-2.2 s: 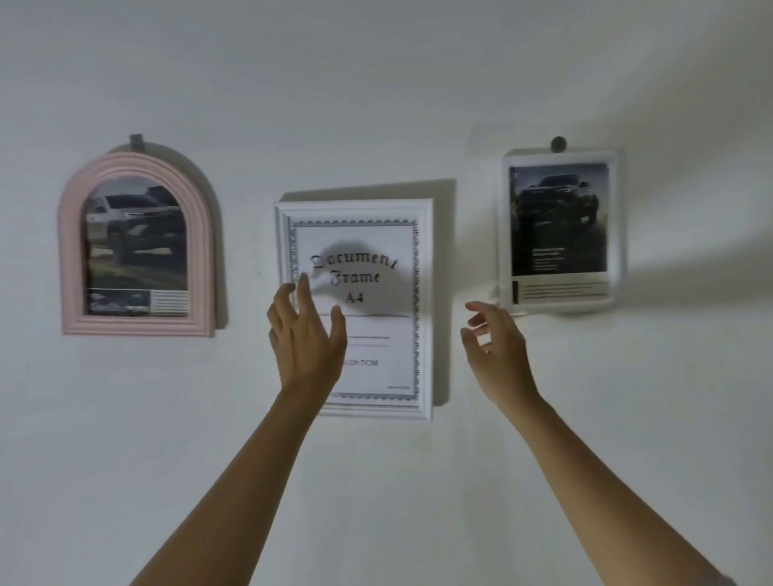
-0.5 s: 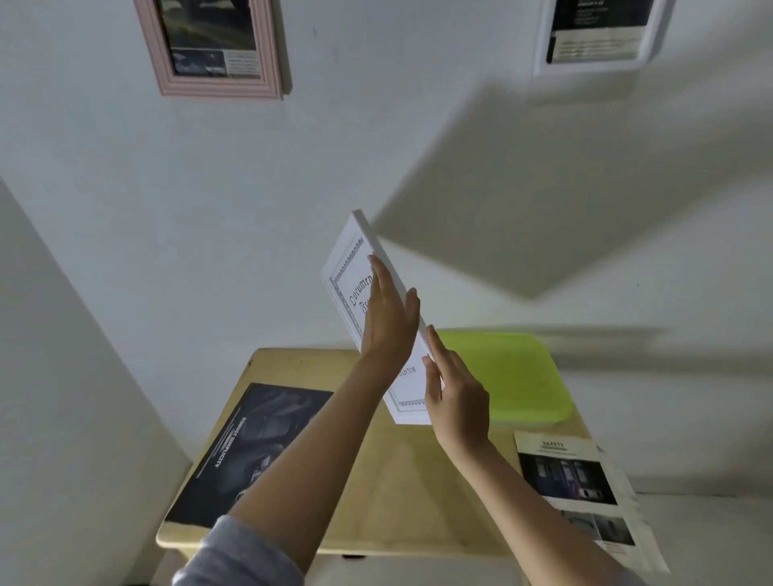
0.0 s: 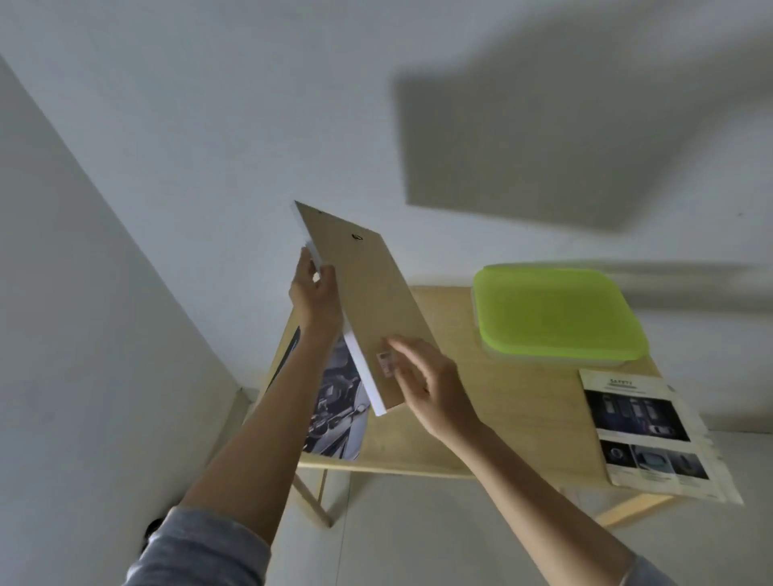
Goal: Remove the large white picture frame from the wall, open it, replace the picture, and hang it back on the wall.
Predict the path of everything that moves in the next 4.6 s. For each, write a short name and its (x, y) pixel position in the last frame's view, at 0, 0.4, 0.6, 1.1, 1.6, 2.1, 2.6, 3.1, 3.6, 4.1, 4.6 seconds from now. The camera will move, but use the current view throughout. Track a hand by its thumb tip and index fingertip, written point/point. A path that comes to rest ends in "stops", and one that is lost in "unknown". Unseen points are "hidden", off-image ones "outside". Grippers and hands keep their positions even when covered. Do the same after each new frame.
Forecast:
large white picture frame: (362, 308) (366, 397) (387, 408) (420, 407) (418, 403) stops
brown backing board: (368, 308) (370, 399) (390, 410) (421, 411) (419, 407) (419, 409) (420, 409) (416, 408) stops
left hand: (321, 271)/(326, 259) (312, 350)/(325, 337) (333, 365)/(348, 357) (376, 381)/(362, 366) (378, 382)/(362, 363) (379, 352)/(372, 336) (391, 329)/(392, 333) (391, 326)/(391, 329) (370, 327)/(370, 331) stops
right hand: (394, 355)/(385, 335) (429, 398)/(433, 383) (448, 416)/(448, 399) (474, 417)/(479, 398) (471, 412)/(475, 397) (431, 355)/(429, 347) (420, 345)/(417, 345) (426, 346)/(419, 346) (425, 347)/(418, 346) (425, 345)/(418, 345) (426, 342)/(418, 340)

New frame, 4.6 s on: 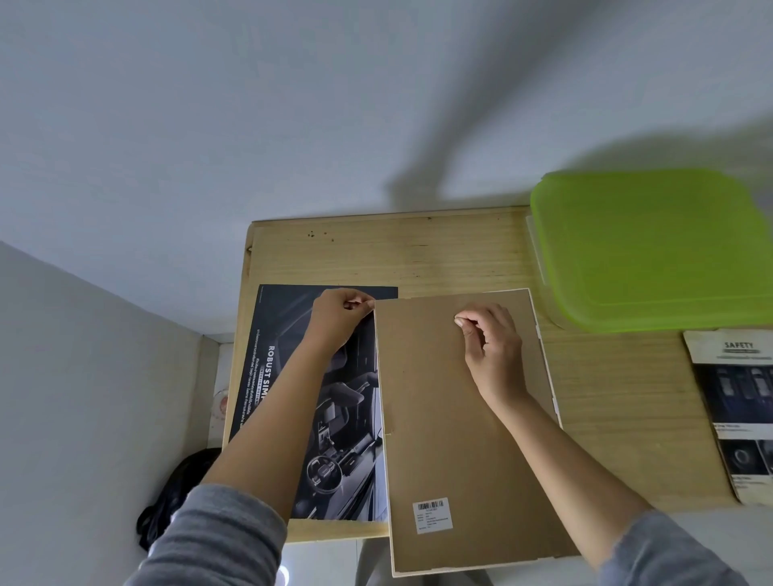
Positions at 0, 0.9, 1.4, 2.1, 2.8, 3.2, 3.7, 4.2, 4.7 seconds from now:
brown backing board: (470, 425) (475, 420) (462, 401) (503, 402) (719, 513) (663, 480) (644, 477) (661, 483) (665, 484)
white 'Document Frame A4' sheet: hidden hidden (563, 492) (563, 492) (563, 492) (563, 492) (563, 492) (563, 492) (487, 476)
left hand: (370, 300)/(373, 301) (373, 300)/(373, 301) (363, 293)/(360, 274) (392, 305)/(370, 264) (659, 457)/(608, 404) (625, 445)/(565, 397) (664, 481)/(599, 407) (641, 460)/(597, 406) (433, 489)/(371, 449)
right hand: (471, 320)/(459, 319) (475, 309)/(464, 310) (462, 297)/(451, 298) (571, 298)/(599, 261) outside (713, 420)/(730, 387) (721, 440)/(725, 409) (736, 443)/(738, 409) (505, 498)/(534, 445)

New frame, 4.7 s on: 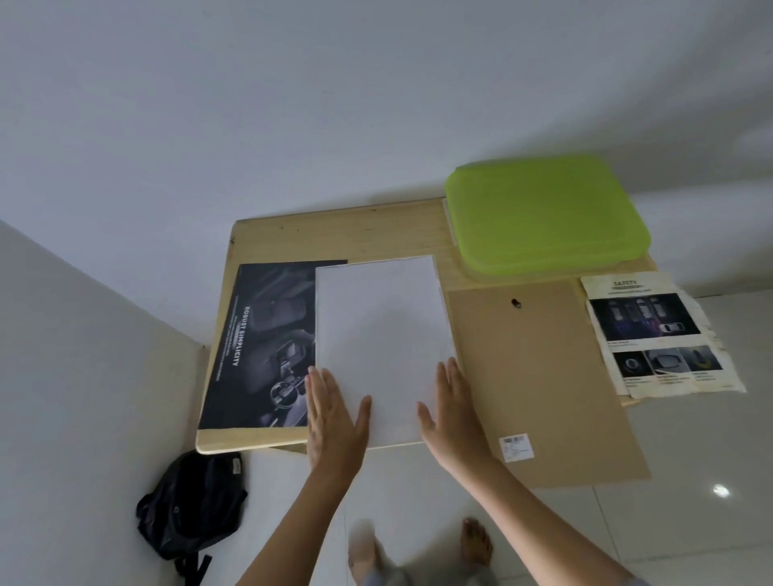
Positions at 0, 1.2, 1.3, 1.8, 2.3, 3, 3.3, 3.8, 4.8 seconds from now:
white 'Document Frame A4' sheet: (383, 348) (382, 336) (413, 331) (695, 334) (752, 362) (749, 351) (741, 349) (623, 342) (623, 342)
left hand: (366, 394)/(319, 367) (368, 349)/(344, 326) (380, 333)/(370, 332) (596, 351)/(554, 313) (660, 386)/(622, 342) (699, 363)/(636, 323) (680, 366)/(627, 325) (521, 327)/(499, 315) (213, 389)/(197, 369)
right hand: (420, 394)/(444, 356) (421, 341)/(444, 287) (457, 339)/(472, 283) (714, 357)/(735, 315) (761, 383)/(760, 353) (695, 366)/(692, 335) (685, 363)/(683, 338) (577, 334)/(571, 315) (312, 362)/(318, 334)

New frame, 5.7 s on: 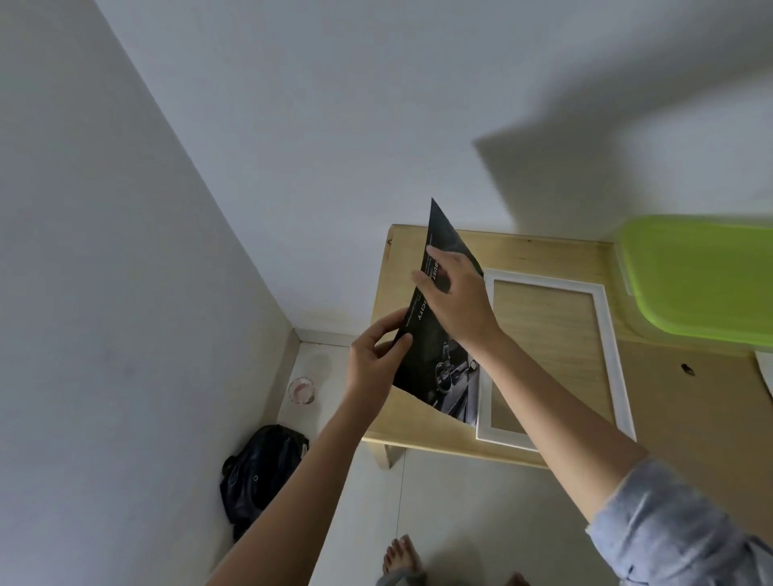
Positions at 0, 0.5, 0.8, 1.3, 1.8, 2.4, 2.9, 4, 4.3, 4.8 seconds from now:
large white picture frame: (551, 358) (551, 358) (551, 358) (551, 358) (545, 359) (513, 359) stops
brown backing board: (713, 435) (713, 435) (713, 435) (713, 435) (713, 435) (713, 435) (713, 435) (688, 458) (701, 482) (566, 443)
dark car brochure picture: (440, 326) (480, 314) (532, 326) (547, 364) (536, 362) (510, 359) (503, 352) stops
left hand: (409, 335)/(411, 312) (470, 318)/(485, 300) (546, 358)/(546, 334) (557, 389)/(551, 356) (514, 366)/(478, 331) (477, 370)/(444, 337) (505, 369)/(493, 330) (658, 432)/(614, 393) (661, 419)/(621, 377) (525, 381)/(505, 345)
right hand: (416, 269)/(426, 244) (485, 265)/(495, 285) (609, 308)/(596, 294) (618, 381)/(620, 360) (584, 382)/(593, 359) (558, 384)/(573, 360) (620, 388)/(627, 364) (739, 462)/(761, 441) (770, 477)/outside (630, 437)/(647, 418)

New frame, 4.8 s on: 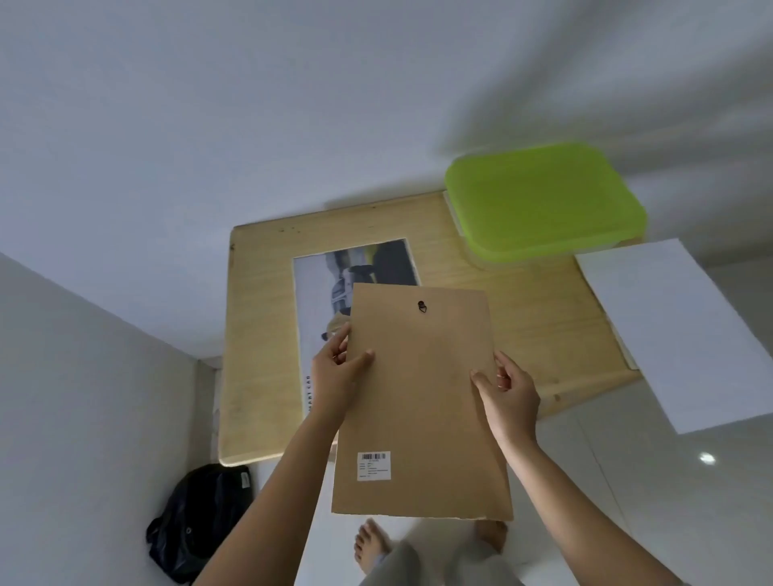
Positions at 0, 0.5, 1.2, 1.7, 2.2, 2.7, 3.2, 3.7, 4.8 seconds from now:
large white picture frame: (362, 338) (362, 338) (362, 338) (368, 328) (368, 327) (366, 321) stops
brown backing board: (423, 396) (379, 350) (373, 337) (369, 329) (369, 328) (367, 322) stops
left hand: (372, 352)/(351, 322) (317, 323)/(296, 307) (333, 319)/(299, 300) (331, 308)/(298, 295) (335, 334)/(296, 304) (327, 336)/(301, 318) (342, 387)/(306, 338) (339, 385)/(305, 341) (333, 386)/(301, 355)
right hand: (475, 371)/(488, 348) (416, 313)/(425, 287) (411, 308)/(424, 283) (408, 301)/(419, 276) (402, 325)/(425, 289) (404, 332)/(426, 297) (403, 374)/(433, 318) (412, 394)/(434, 326) (427, 332)/(423, 321)

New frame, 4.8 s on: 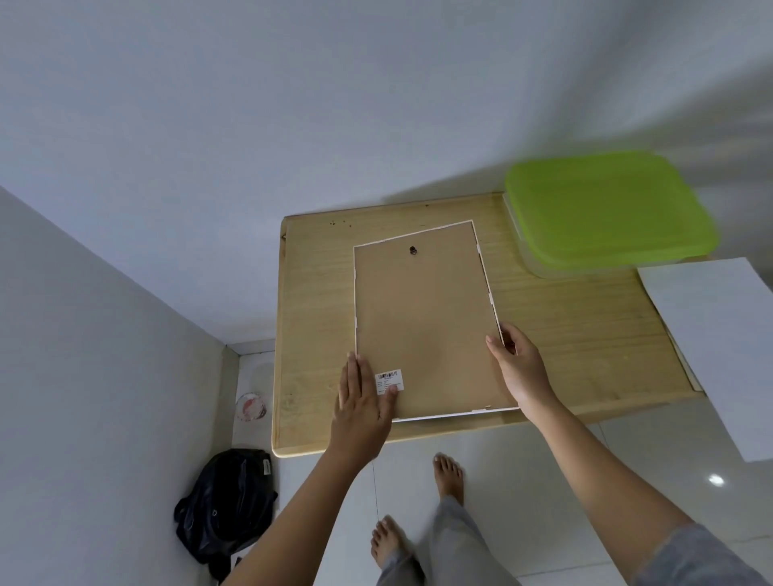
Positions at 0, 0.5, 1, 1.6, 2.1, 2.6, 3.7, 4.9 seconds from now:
large white picture frame: (428, 321) (414, 262) (350, 222) (423, 130) outside outside outside outside
brown backing board: (428, 321) (410, 265) hidden hidden hidden hidden hidden hidden
dark car brochure picture: hidden hidden hidden (416, 130) outside outside outside outside
left hand: (389, 385)/(356, 352) (457, 168)/(414, 129) (333, 187)/(284, 145) (273, 35)/outside outside outside outside outside
right hand: (488, 337)/(483, 326) (469, 276)/(466, 254) (391, 296)/(383, 261) (521, 105)/(507, 78) outside outside outside outside

